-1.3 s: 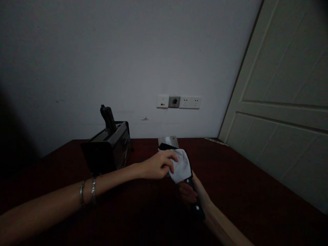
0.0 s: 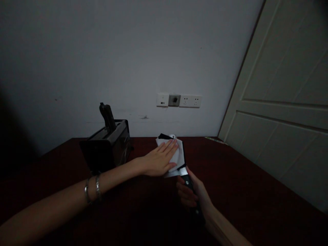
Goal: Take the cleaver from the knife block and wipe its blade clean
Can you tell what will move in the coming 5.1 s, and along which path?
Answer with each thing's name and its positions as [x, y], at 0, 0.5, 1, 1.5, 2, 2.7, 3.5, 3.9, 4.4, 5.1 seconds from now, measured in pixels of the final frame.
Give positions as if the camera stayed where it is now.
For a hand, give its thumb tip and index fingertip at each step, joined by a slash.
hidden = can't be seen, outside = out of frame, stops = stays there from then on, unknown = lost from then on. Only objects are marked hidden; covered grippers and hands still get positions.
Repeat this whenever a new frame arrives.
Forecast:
steel cleaver with black handle: [179, 172] [178, 172] [180, 169] [182, 173] [178, 169] [174, 160] [177, 164] [174, 165] [176, 163] [176, 163]
white cloth with black edge: [172, 153] [174, 150] [175, 143] [179, 154] [172, 148] [164, 143] [177, 153] [167, 143] [172, 142] [172, 142]
left hand: [176, 164]/[178, 146] [179, 161]/[182, 144] [180, 153]/[181, 136] [183, 164]/[184, 146] [177, 157]/[176, 143] [168, 150]/[166, 137] [179, 164]/[182, 146] [172, 152]/[172, 138] [177, 151]/[178, 137] [177, 150]/[177, 136]
right hand: [185, 169]/[184, 183] [185, 170]/[185, 186] [187, 167]/[187, 185] [188, 170]/[187, 184] [184, 169]/[185, 184] [181, 160]/[182, 173] [183, 164]/[183, 175] [180, 164]/[182, 179] [182, 162]/[184, 176] [182, 161]/[184, 177]

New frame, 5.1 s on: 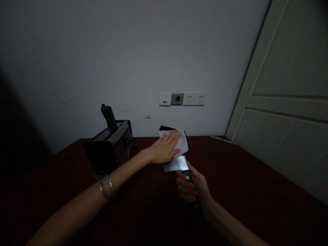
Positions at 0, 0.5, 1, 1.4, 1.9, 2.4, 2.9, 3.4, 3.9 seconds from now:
white cloth with black edge: [175, 142] [174, 141] [170, 144] [174, 150] [178, 151] [178, 150] [178, 147] [174, 138] [180, 152]
left hand: [179, 151]/[180, 136] [179, 150]/[179, 135] [174, 154]/[176, 138] [177, 160]/[180, 143] [182, 161]/[185, 144] [184, 162]/[185, 144] [184, 155]/[184, 139] [180, 147]/[180, 131] [186, 165]/[188, 145]

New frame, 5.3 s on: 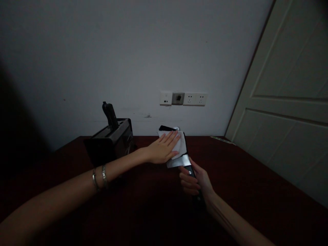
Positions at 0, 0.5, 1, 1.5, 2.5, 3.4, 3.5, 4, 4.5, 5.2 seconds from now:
steel cleaver with black handle: [181, 161] [177, 160] [181, 156] [187, 151] [181, 151] [178, 148] stops
white cloth with black edge: [174, 143] [172, 132] [154, 126] [172, 185] [171, 186] [171, 190] stops
left hand: [178, 153]/[180, 136] [173, 132]/[173, 133] [153, 125]/[156, 125] [174, 189]/[180, 176] [174, 188]/[180, 179] [163, 160]/[175, 166] [166, 160]/[176, 166] [170, 162]/[177, 164] [171, 154]/[181, 160] [175, 152]/[182, 168]
right hand: [186, 158]/[191, 174] [184, 159]/[188, 174] [187, 156]/[190, 170] [193, 152]/[195, 164] [186, 151]/[182, 162] [180, 146]/[174, 160] [179, 146]/[173, 160] [176, 149]/[168, 162] [174, 151]/[167, 163] [176, 154]/[169, 164]

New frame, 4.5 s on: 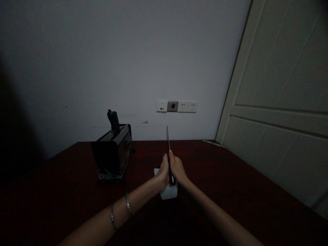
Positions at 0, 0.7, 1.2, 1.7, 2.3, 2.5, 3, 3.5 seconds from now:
steel cleaver with black handle: [169, 150] [171, 150] [169, 152] [161, 152] [158, 152] [157, 154] [157, 160] [156, 164]
white cloth with black edge: [167, 187] [167, 187] [167, 187] [167, 187] [166, 182] [166, 181] [180, 152] [164, 141]
left hand: [167, 155]/[175, 159] [171, 153]/[177, 166] [164, 153]/[170, 169] [154, 153]/[160, 164] [152, 155]/[156, 165] [150, 158]/[153, 168] [150, 164]/[151, 176] [149, 167]/[151, 181]
right hand: [170, 151]/[164, 163] [172, 154]/[165, 164] [172, 153]/[175, 162] [169, 183]/[165, 176] [168, 191]/[160, 179] [170, 191]/[162, 181] [186, 147]/[184, 150] [167, 147]/[163, 138]

